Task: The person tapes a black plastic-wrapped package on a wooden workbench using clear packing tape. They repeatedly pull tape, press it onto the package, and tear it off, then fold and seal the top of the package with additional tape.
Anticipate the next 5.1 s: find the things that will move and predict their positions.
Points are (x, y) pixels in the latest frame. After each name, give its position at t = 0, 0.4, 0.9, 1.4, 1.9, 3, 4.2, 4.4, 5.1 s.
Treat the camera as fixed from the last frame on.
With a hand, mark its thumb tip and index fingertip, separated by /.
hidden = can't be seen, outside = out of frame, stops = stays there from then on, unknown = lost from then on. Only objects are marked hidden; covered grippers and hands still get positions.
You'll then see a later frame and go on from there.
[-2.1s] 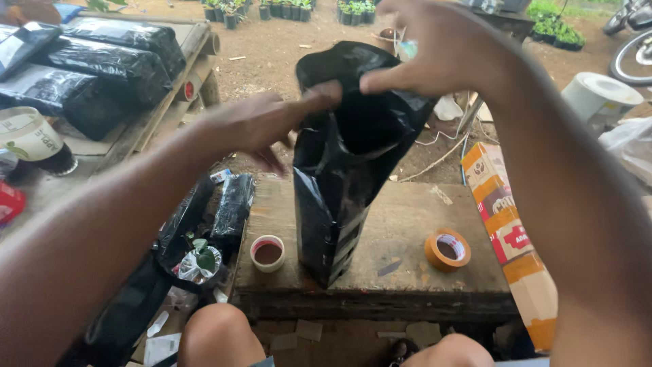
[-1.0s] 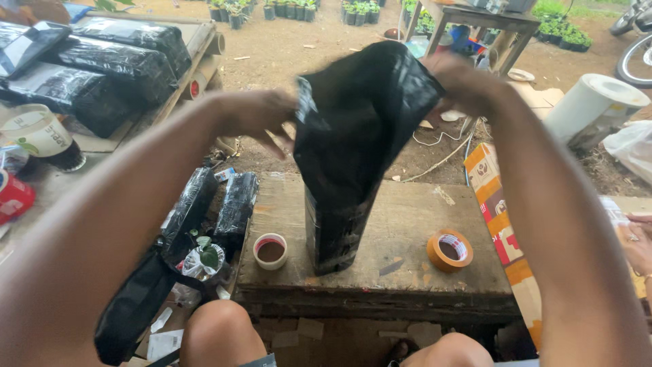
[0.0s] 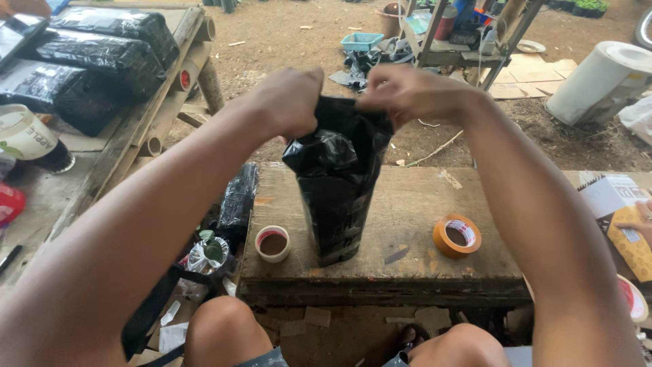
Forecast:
left hand: (301, 112)/(304, 90) (311, 173)/(323, 164) (331, 170)/(315, 163) (325, 117)/(313, 97) (316, 114)/(314, 101) (287, 138)/(313, 113) (314, 169)/(322, 164) (295, 164)/(298, 151) (321, 196)/(327, 159)
right hand: (376, 106)/(384, 101) (381, 152)/(373, 138) (355, 147)/(364, 146) (362, 112)/(352, 84) (374, 116)/(372, 101) (423, 125)/(413, 117) (363, 198)/(353, 149) (369, 200)/(363, 149) (368, 200)/(363, 167)

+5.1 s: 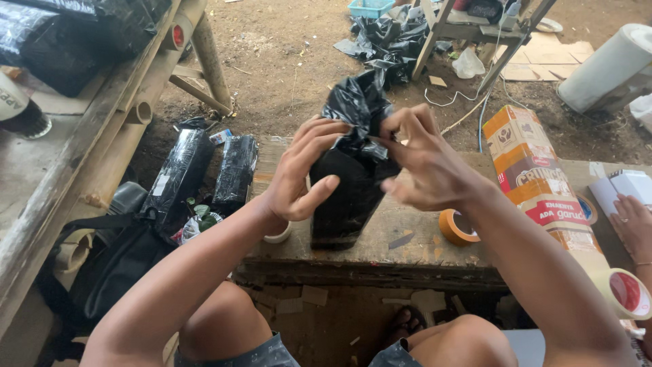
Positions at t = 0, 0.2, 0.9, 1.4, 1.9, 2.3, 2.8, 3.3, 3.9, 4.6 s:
tall black plastic-wrapped package: (348, 178) (349, 178) (352, 182) (357, 185) (357, 185) (358, 196) (353, 192) (348, 184) (350, 157) (324, 158)
clear tape roll with red and white core: (276, 230) (276, 230) (276, 230) (276, 230) (276, 230) (276, 230) (276, 230) (276, 230) (276, 230) (331, 302)
left hand: (335, 181)/(343, 138) (345, 164)/(354, 141) (350, 156)/(356, 145) (358, 158)/(341, 101) (365, 194)/(336, 86) (377, 191)/(356, 120) (367, 170)/(354, 116) (342, 168)/(338, 88) (389, 109)/(385, 63) (325, 90)/(307, 72)
right hand: (383, 185)/(378, 149) (383, 168)/(376, 152) (367, 158)/(375, 141) (374, 164)/(359, 128) (370, 160)/(360, 113) (368, 175)/(355, 134) (358, 124)/(334, 121) (352, 199)/(343, 126) (351, 214)/(355, 197) (357, 309)/(326, 270)

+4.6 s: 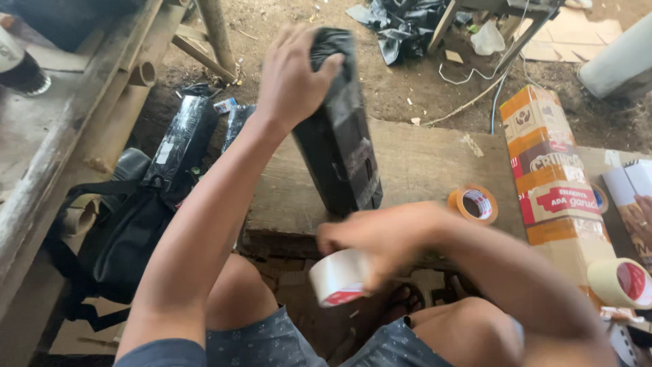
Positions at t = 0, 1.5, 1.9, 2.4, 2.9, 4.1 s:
tall black plastic-wrapped package: (336, 133) (378, 163) stops
clear tape roll with red and white core: (340, 278) (383, 56) (375, 60) (376, 62) (377, 61) (369, 71)
left hand: (342, 58)/(323, 37) (352, 61)/outside (343, 56)/outside (343, 12)/(375, 7) (346, 33)/outside (342, 87)/(353, 53)
right hand: (365, 287)/(335, 247) (375, 73)/(393, 25) (371, 90)/(392, 53) (368, 88)/(386, 43) (373, 91)/(389, 50) (364, 108)/(391, 73)

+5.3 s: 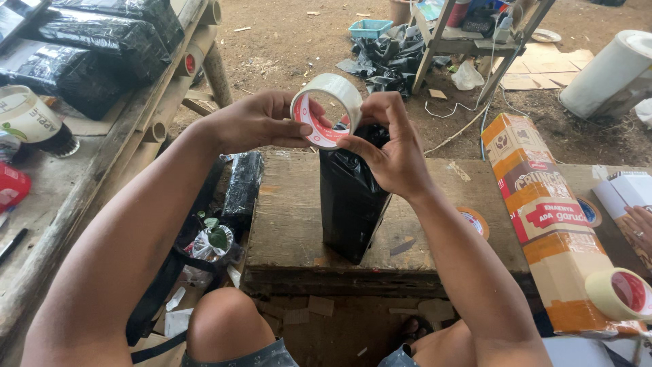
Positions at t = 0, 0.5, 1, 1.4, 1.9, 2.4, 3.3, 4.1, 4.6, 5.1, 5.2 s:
clear tape roll with red and white core: (326, 111) (328, 112) (327, 112) (330, 111) (345, 102) (372, 103) (368, 98) stops
left hand: (308, 127)/(324, 116) (309, 129)/(325, 117) (309, 128)/(324, 119) (312, 125)/(326, 118) (346, 126)/(342, 104) (344, 119)/(348, 113) (354, 125)/(344, 103) (360, 128)/(359, 123) (359, 128)/(368, 118) stops
right hand: (338, 143)/(360, 105) (342, 143)/(359, 107) (343, 145)/(355, 110) (343, 143)/(361, 104) (332, 143)/(357, 114) (337, 133)/(355, 105) (352, 136)/(359, 107) stops

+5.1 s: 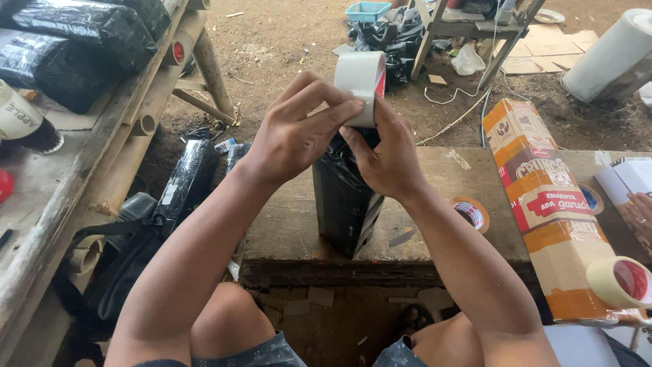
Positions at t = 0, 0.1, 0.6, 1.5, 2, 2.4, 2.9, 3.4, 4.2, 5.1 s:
tall black plastic-wrapped package: (346, 192) (346, 190) (345, 191) (346, 190) (347, 190) (350, 184) (350, 178) (353, 178) (365, 178) (357, 185)
clear tape roll with red and white core: (360, 88) (360, 87) (361, 88) (357, 86) (361, 89) (358, 83) (369, 77) (389, 61) (366, 68) (348, 75)
left hand: (351, 118)/(363, 108) (350, 118)/(363, 109) (358, 118)/(356, 111) (352, 109)/(355, 107) (347, 124)/(347, 115) (356, 118)/(359, 98) (331, 79)/(310, 57) (349, 139)/(333, 113) (376, 144)/(370, 143) (351, 128)/(330, 116)
right hand: (343, 127)/(350, 101) (345, 127)/(351, 98) (345, 130)/(350, 102) (340, 128)/(347, 101) (340, 133)/(344, 103) (347, 124)/(350, 88) (390, 88)/(377, 81) (427, 74)/(404, 76) (403, 69)/(388, 73) (380, 86)/(363, 74)

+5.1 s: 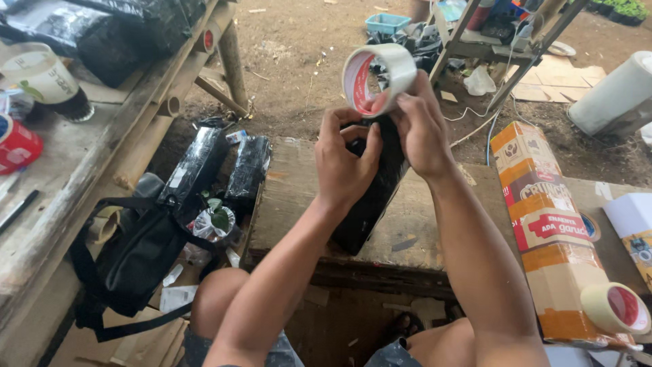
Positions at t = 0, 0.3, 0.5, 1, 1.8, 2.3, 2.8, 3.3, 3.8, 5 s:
tall black plastic-wrapped package: (374, 186) (364, 185) (365, 186) (363, 186) (366, 186) (366, 187) (362, 188) (370, 188) (370, 180) (354, 176)
clear tape roll with red and white core: (378, 80) (367, 92) (368, 95) (370, 100) (385, 97) (387, 97) (391, 101) (381, 101) (373, 84) (409, 157)
left hand: (375, 131)/(356, 117) (313, 89)/(311, 86) (339, 40)/(342, 45) (356, 41)/(336, 85) (368, 62)/(351, 69) (356, 102)/(354, 114) (355, 111)/(348, 125) (385, 169)/(340, 104) (396, 144)/(342, 64) (356, 144)/(359, 69)
right hand: (408, 93)/(392, 80) (397, 110)/(381, 83) (392, 113)/(378, 88) (395, 124)/(375, 105) (400, 103)/(395, 101) (382, 118)/(411, 102) (393, 107)/(414, 85) (424, 98)/(408, 97) (378, 61)/(365, 86) (399, 124)/(407, 151)

